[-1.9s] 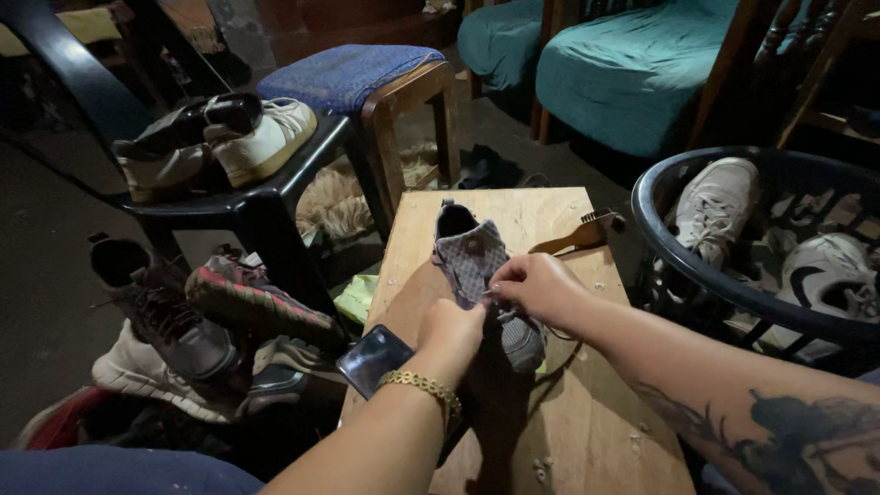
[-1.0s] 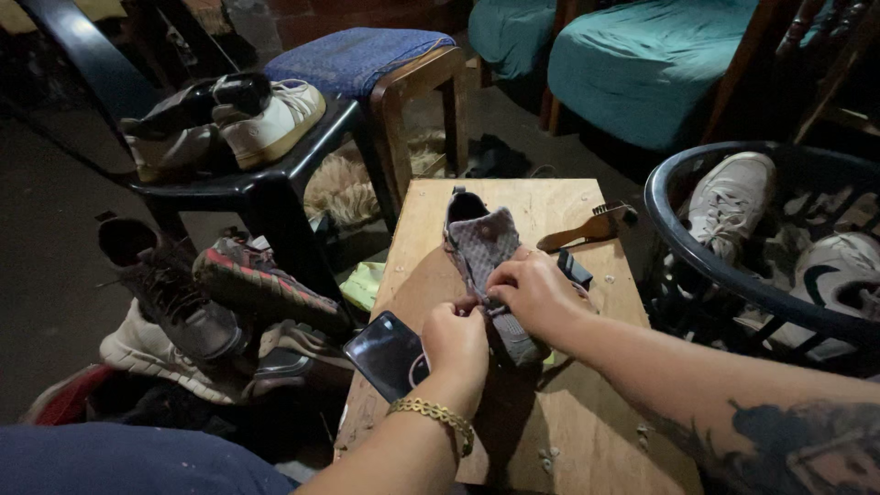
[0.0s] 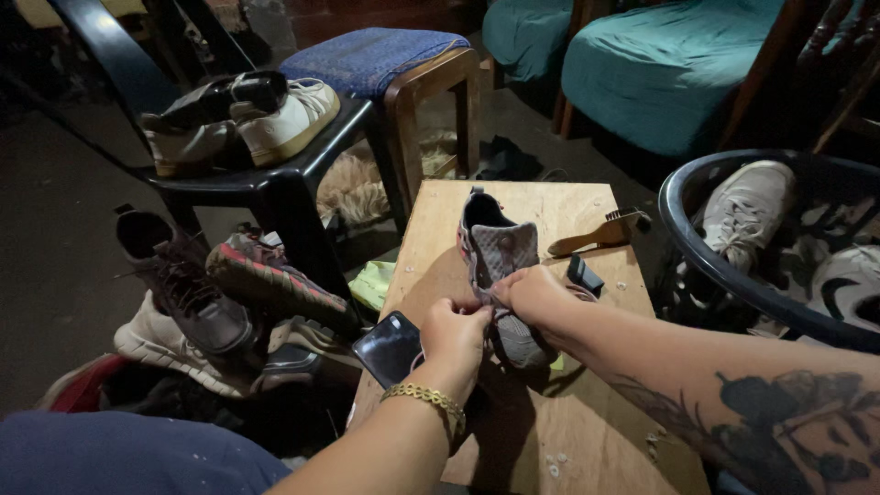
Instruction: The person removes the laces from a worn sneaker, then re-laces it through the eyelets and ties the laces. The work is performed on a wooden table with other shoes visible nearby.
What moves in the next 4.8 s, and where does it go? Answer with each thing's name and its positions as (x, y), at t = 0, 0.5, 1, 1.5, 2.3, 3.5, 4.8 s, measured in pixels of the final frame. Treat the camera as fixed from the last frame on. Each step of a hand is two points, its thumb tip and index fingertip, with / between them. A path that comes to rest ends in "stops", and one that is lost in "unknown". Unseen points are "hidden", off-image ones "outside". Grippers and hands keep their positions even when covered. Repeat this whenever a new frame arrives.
pinkish shoelace: (491, 302) (488, 302) (488, 301) (487, 299) (478, 298) (481, 289) (473, 293)
left hand: (489, 310)/(477, 312) (486, 310)/(478, 309) (485, 308)/(484, 303) (482, 306)/(480, 302) (456, 287)/(454, 287) (362, 229)/(373, 239) (407, 276)/(413, 294)
right hand: (493, 289)/(493, 298) (495, 294)/(492, 302) (492, 292)/(484, 296) (492, 293)/(488, 293) (497, 319)/(494, 289) (531, 279)/(550, 268) (535, 274)/(541, 267)

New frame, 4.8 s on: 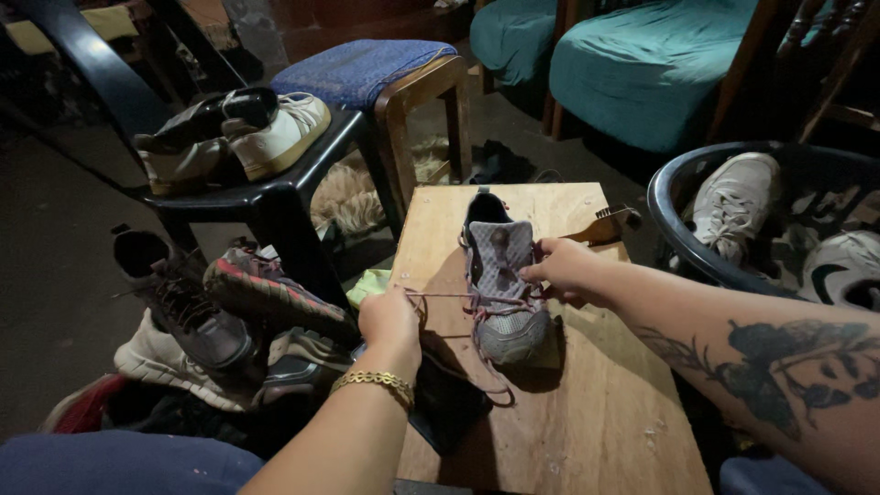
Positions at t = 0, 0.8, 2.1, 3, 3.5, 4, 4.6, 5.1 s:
gray knit sneaker: (502, 278) (508, 278) (507, 270) (511, 267) (514, 263) (511, 261) (509, 274) (509, 274)
pinkish shoelace: (465, 296) (498, 296) (525, 292) (528, 291) (528, 295) (531, 288) (521, 291) (514, 281)
left hand: (399, 282)/(405, 300) (479, 264)/(481, 253) (517, 291)/(516, 287) (519, 286)/(519, 284) (517, 288)/(524, 282) (523, 290)/(521, 286) (506, 284)/(503, 281) (512, 282)/(502, 272)
right hand: (524, 275)/(530, 268) (541, 269)/(541, 283) (535, 287)/(540, 298) (534, 289)/(535, 298) (536, 294)/(535, 291) (537, 291)/(535, 291) (535, 277)/(532, 275) (522, 276)/(523, 278)

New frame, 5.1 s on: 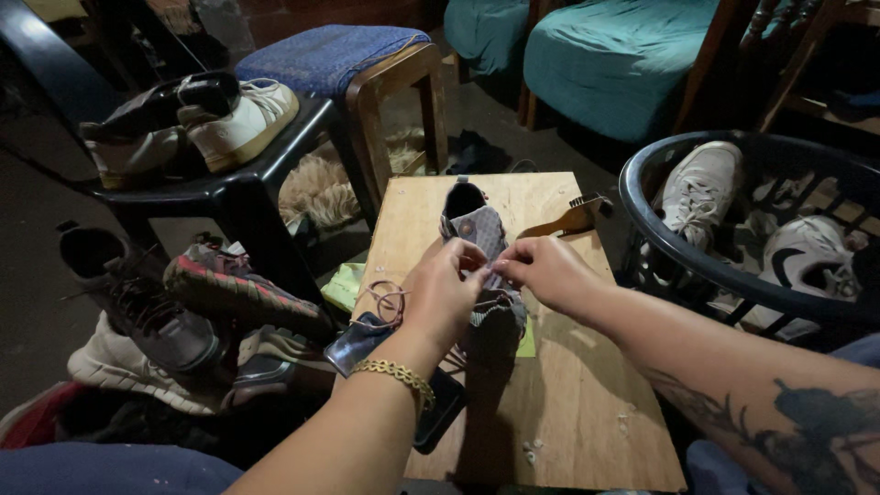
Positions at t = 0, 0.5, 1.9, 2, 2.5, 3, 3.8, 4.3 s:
pinkish shoelace: (491, 274) (492, 275) (497, 289) (498, 286) (504, 283) (506, 279) (504, 292) (504, 293)
left hand: (489, 275)/(479, 265) (487, 268)/(482, 264) (484, 273)/(480, 263) (490, 276)/(487, 267) (496, 282)/(497, 274) (496, 282)/(502, 273) (496, 286)/(501, 281) (498, 276)/(505, 279)
right hand: (498, 268)/(499, 270) (498, 257)/(498, 274) (504, 251)/(522, 278) (500, 265)/(522, 288) (509, 273)/(510, 282) (509, 268)/(508, 277) (514, 290)/(517, 282) (514, 289)/(514, 288)

